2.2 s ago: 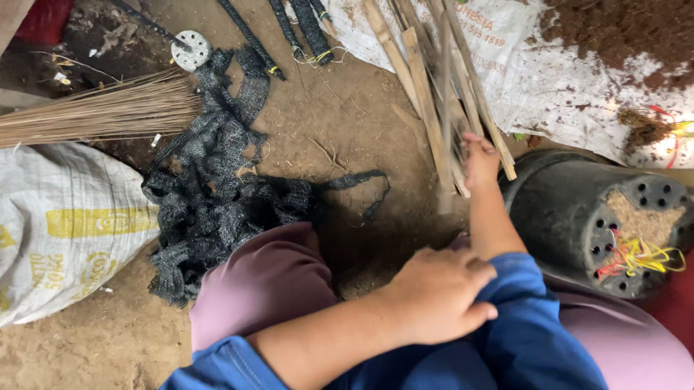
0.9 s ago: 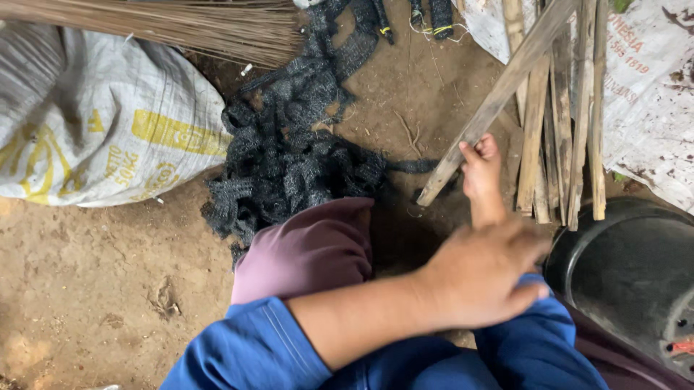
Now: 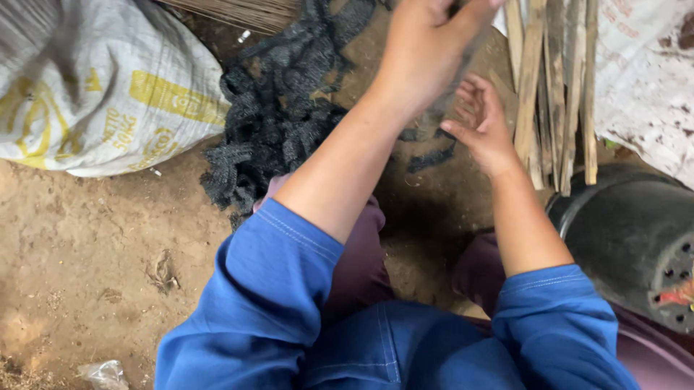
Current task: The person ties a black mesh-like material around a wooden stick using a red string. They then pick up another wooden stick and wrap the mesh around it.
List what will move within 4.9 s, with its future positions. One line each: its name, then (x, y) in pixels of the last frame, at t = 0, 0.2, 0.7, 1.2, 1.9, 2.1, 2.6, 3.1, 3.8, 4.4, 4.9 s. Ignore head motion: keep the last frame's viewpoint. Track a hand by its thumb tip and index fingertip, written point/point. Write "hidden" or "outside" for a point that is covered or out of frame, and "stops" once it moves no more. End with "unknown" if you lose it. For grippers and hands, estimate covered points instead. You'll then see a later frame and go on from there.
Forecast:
tapered wooden stick: (455, 74) (455, 31) (572, 83) (538, 96) (539, 94) (539, 94) (536, 94) (535, 93) (540, 102) (585, 80) (628, 84)
black mesh strip: (293, 70) (293, 70) (293, 70) (293, 70) (293, 70) (310, 61) (287, 55) (308, 59) (341, 24) outside (646, 20)
left hand: (495, 0)/(494, 3) (470, 29)/(470, 21) (619, 51)/outside (360, 63)/(353, 59) (301, 56)/(300, 44) (295, 35)/(294, 40) (249, 67)/(249, 63) (303, 86)/(291, 72) (335, 15)/(335, 2) outside outside
right hand: (444, 124)/(468, 78) (437, 112)/(471, 66) (525, 83)/(542, 67) (509, 98)/(525, 87) (517, 94)/(537, 86) (517, 94)/(538, 85) (516, 94)/(531, 86) (505, 97)/(519, 88) (508, 105)/(518, 96) (541, 88)/(554, 76) (599, 94)/(644, 5)

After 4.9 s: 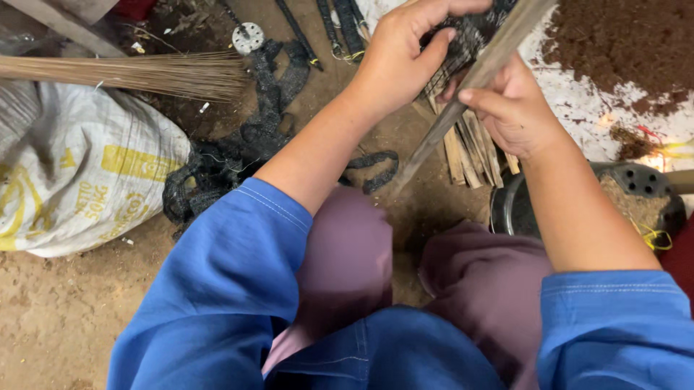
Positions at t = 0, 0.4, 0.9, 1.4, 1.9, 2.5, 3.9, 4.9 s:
tapered wooden stick: (472, 85) (477, 84) (463, 91) (414, 87) (433, 111) stops
wide flat bamboo stick: hidden hidden hidden (462, 91) (468, 94) (466, 114) (509, 108) (477, 38)
black mesh strip: (461, 43) (446, 58) (377, 19) outside outside outside (421, 65) (416, 80)
left hand: (448, 30)/(475, 2) (454, 66)/(446, 44) (346, 32)/(352, 18) (348, 27)/(361, 13) (353, 47)/(371, 25) (373, 38)/(387, 23) (416, 30)/(414, 27) (425, 69)/(433, 80)
right hand: (464, 96)/(473, 38) (486, 62)/(492, 39) (449, 92)/(461, 68) (410, 112)/(417, 96) (469, 107)/(469, 99) (460, 157)/(465, 154) (446, 145)/(447, 114) (476, 66)/(476, 13)

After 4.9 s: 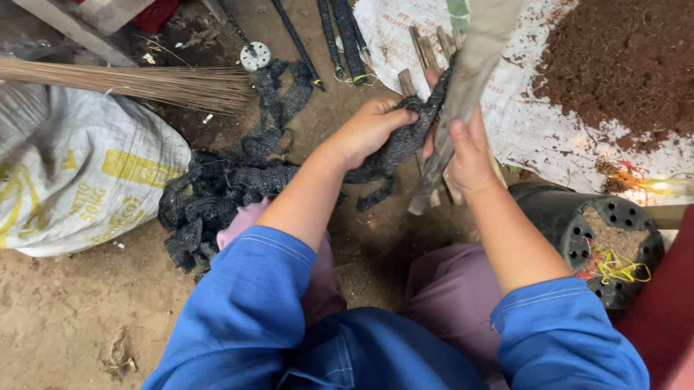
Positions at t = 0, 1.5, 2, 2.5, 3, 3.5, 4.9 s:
wide flat bamboo stick: (462, 95) (473, 127) (458, 117) (400, 145) (404, 147) (403, 145) (424, 148)
black mesh strip: (403, 135) (428, 141) (388, 110) (357, 93) (355, 89) (350, 88) (395, 123)
left hand: (413, 117)/(420, 127) (441, 139)/(446, 86) (387, 55)/(379, 56) (334, 13)/(337, 21) (347, 13)/(358, 2) (336, 17)/outside (448, 82)/(450, 55)
right hand: (461, 124)/(461, 71) (453, 123)/(451, 119) (470, 131)/(451, 114) (412, 170)/(393, 168) (417, 161)/(392, 170) (417, 161)/(391, 170) (440, 144)/(397, 154)

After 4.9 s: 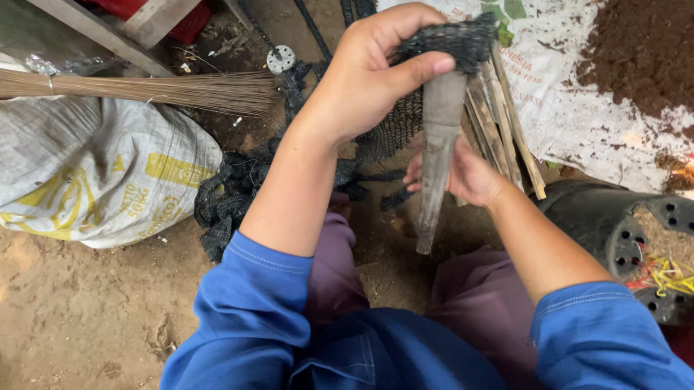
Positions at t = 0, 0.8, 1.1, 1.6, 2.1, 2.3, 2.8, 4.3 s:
wide flat bamboo stick: (439, 135) (463, 134) (446, 110) (362, 94) (462, 147) (465, 154) (459, 148) (428, 145)
black mesh strip: (401, 108) (513, 51) (417, 43) (474, 72) (426, 129) (430, 125) (464, 104) (466, 125)
left hand: (453, 64)/(454, 35) (497, 83)/(492, 37) (424, 57)/(408, 44) (244, 33)/(213, 4) (440, 101)/(443, 81) (448, 103)/(452, 82) (446, 94)/(448, 82) (444, 91)/(447, 73)
right hand: (460, 132)/(417, 145) (375, 166)/(374, 149) (446, 91)/(448, 85) (585, 67)/(573, 73) (461, 139)/(450, 121) (461, 167)/(443, 138) (476, 125)/(469, 110) (478, 112)/(473, 122)

